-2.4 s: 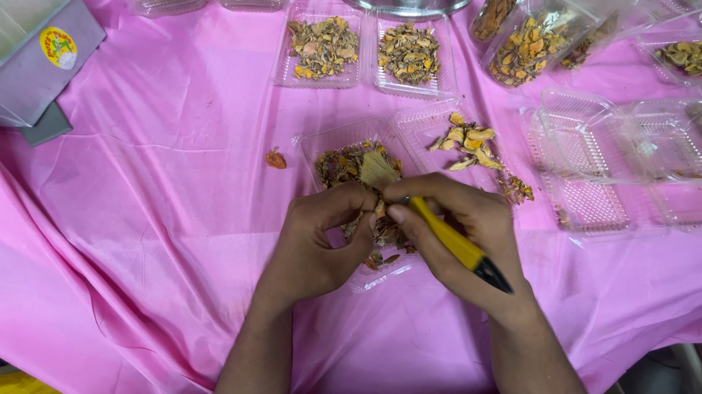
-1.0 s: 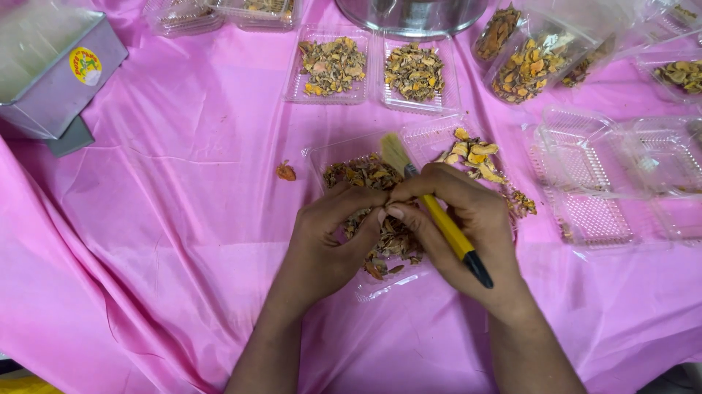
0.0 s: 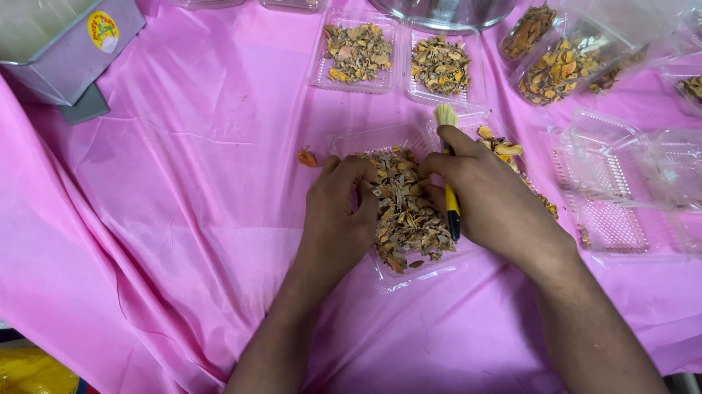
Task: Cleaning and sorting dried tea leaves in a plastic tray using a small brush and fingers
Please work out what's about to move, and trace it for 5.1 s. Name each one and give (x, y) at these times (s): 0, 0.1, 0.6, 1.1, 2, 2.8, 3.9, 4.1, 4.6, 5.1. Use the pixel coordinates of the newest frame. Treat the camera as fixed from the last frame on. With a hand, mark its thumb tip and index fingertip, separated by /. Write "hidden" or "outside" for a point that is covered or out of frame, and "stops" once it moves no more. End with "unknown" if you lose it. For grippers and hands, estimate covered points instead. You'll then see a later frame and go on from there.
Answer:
yellow-handled paintbrush: (451, 188) (458, 186) (471, 203) (475, 243) (490, 253) (506, 219) (453, 215) (449, 217) (491, 294) (472, 272)
orange-tan dried leaf piece: hidden hidden (407, 194) (403, 190) (396, 183) (406, 192) (410, 220) (403, 223) (393, 199) (387, 196)
left hand: (364, 192)/(376, 183) (364, 192)/(376, 186) (403, 202)/(410, 190) (395, 195)/(390, 203) (383, 195)/(388, 195) (398, 200)/(399, 206) (408, 217)/(406, 224) (396, 220)/(391, 227) (379, 201)/(376, 209) (376, 203)/(378, 206)
right hand: (429, 180)/(434, 194) (428, 184)/(425, 187) (416, 190)/(413, 186) (446, 233)/(470, 192) (454, 234)/(460, 211) (470, 199)/(455, 180) (430, 218)/(420, 210) (438, 228)/(420, 209) (476, 282)/(456, 251) (468, 267)/(449, 239)

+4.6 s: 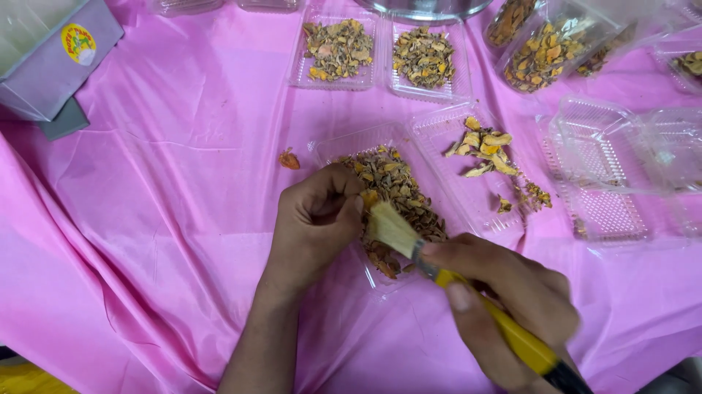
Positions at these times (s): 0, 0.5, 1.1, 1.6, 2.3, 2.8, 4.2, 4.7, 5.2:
yellow-handled paintbrush: (466, 293) (447, 271) (494, 168) (413, 145) (426, 147) (475, 172) (438, 189) (438, 194) (460, 244)
pale curled dried leaf piece: hidden hidden hidden hidden (385, 189) (384, 193) (399, 197) (398, 207) (366, 181)
left hand: (357, 201)/(352, 210) (354, 203)/(354, 206) (360, 188)/(364, 183) (329, 182)/(343, 173) (379, 200)/(380, 179) (379, 201)/(371, 218) (393, 214)/(387, 220) (390, 210)/(398, 217) (354, 183)/(363, 196)
right hand: (450, 281)/(431, 250) (443, 265)/(423, 237) (464, 164)/(449, 164) (410, 188)/(371, 165) (389, 183)/(385, 178) (472, 177)/(458, 153) (404, 207)/(405, 196) (408, 212)/(410, 202) (457, 267)/(457, 219)

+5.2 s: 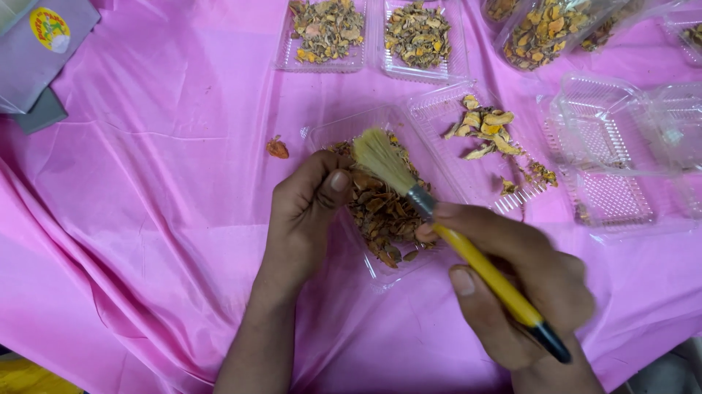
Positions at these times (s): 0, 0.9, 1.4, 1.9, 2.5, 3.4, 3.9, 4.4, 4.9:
yellow-handled paintbrush: (455, 239) (454, 247) (423, 189) (438, 206) (456, 211) (480, 281) (506, 192) (569, 127) (457, 175)
pale curled dried leaf piece: (358, 172) (356, 170) (383, 199) (395, 201) (410, 219) (383, 192) (388, 192) (519, 134) hidden
left hand: (345, 174)/(355, 188) (344, 174)/(353, 185) (374, 192)/(377, 206) (379, 206)/(392, 192) (394, 228)/(396, 223) (372, 201)/(370, 195) (376, 203)/(374, 205) (359, 178)/(367, 165) (344, 167)/(357, 155)
right hand: (452, 263)/(452, 212) (455, 272)/(441, 223) (384, 212)/(393, 185) (403, 207)/(405, 193) (428, 209)/(423, 202) (485, 283)/(470, 250) (487, 193)/(470, 177) (514, 128)/(525, 120) (415, 228)/(403, 217)

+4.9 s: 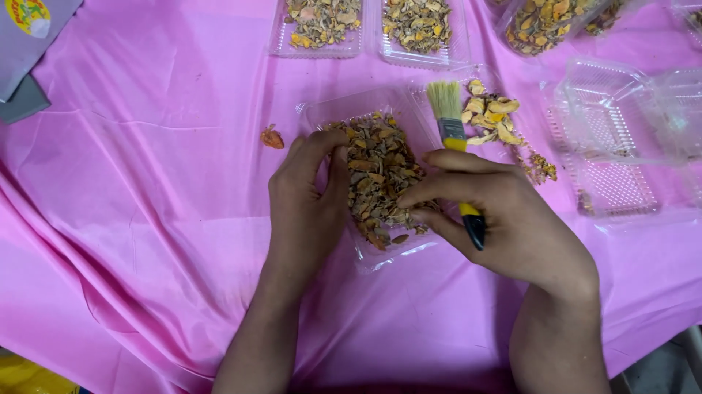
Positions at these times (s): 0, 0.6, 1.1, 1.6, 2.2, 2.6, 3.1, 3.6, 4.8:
yellow-handled paintbrush: (458, 159) (472, 154) (444, 176) (428, 233) (432, 246) (419, 178) (425, 189) (483, 190) (442, 245)
yellow dried leaf piece: hidden (405, 180) (384, 188) (350, 177) (349, 169) (371, 187) (384, 204) (371, 172) (353, 164)
left hand: (340, 152)/(353, 139) (364, 172)/(374, 170) (374, 192)/(372, 200) (356, 181)/(359, 175) (350, 177)/(347, 184) (364, 189)/(355, 204) (384, 199)/(392, 206) (367, 186)/(372, 178) (349, 166)/(355, 158)
right hand: (414, 216)/(402, 204) (405, 181)/(407, 173) (404, 191)/(390, 179) (456, 260)/(429, 215) (449, 262)/(429, 228) (397, 210)/(392, 187) (395, 209)/(393, 192) (473, 210)/(448, 181) (452, 262)/(436, 229)

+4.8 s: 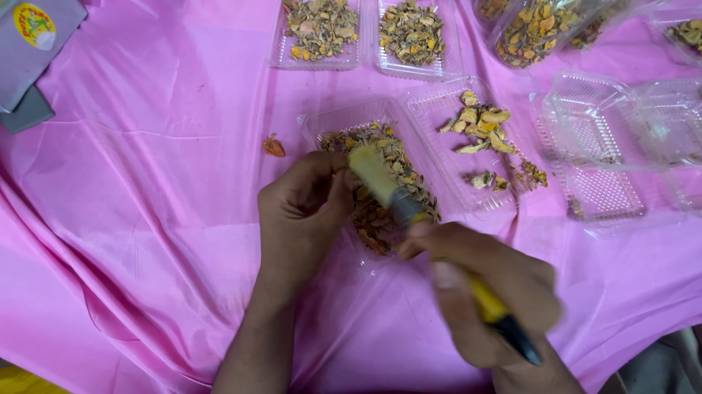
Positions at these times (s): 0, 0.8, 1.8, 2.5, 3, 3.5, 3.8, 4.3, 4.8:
yellow-handled paintbrush: (439, 250) (431, 177) (479, 139) (450, 155) (442, 177) (450, 182) (452, 185) (483, 197) (452, 230)
yellow dried leaf piece: (352, 173) (397, 194) hidden hidden hidden hidden hidden hidden hidden
round yellow-tan dried leaf piece: hidden hidden hidden hidden (383, 200) (390, 196) (392, 196) (373, 183) (355, 173)
left hand: (349, 175)/(354, 167) (387, 205)/(394, 193) (352, 178)/(354, 165) (337, 187)/(357, 169) (367, 196)/(375, 190) (384, 203)/(387, 193) (387, 206)/(393, 200) (364, 192)/(365, 196) (348, 183)/(347, 195)
right hand: (449, 265)/(433, 234) (392, 208)/(400, 178) (417, 181)/(410, 164) (398, 204)/(385, 186) (389, 206)/(388, 195) (395, 199)/(399, 190) (398, 201)/(402, 191) (498, 213)/(455, 162) (438, 242)/(440, 217)

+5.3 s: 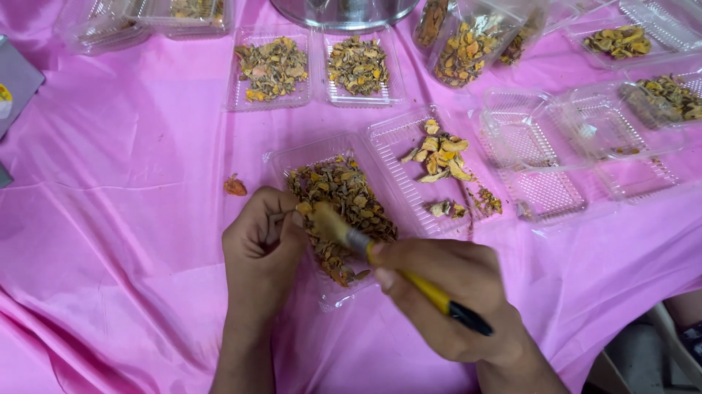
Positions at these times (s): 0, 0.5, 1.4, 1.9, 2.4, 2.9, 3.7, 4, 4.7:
yellow-handled paintbrush: (397, 266) (380, 218) (433, 231) (407, 271) (418, 255) (406, 205) (369, 169) (384, 184) (401, 205)
round yellow-tan dried leaf piece: (304, 208) (337, 246) (382, 232) (293, 212) (316, 207) (365, 229) hidden hidden hidden
left hand: (296, 217)/(299, 226) (331, 250)/(336, 254) (373, 249)/(376, 247) (288, 215)/(291, 221) (317, 222)/(319, 224) (357, 241)/(366, 236) (309, 206)/(317, 199) (327, 220)/(336, 210) (342, 244)/(347, 248)
right hand: (381, 271)/(375, 257) (362, 246)/(353, 232) (406, 227)/(401, 223) (384, 259)/(370, 247) (409, 255)/(390, 232) (373, 228)/(381, 222) (374, 224)/(347, 213) (377, 228)/(356, 222) (366, 222)/(361, 221)

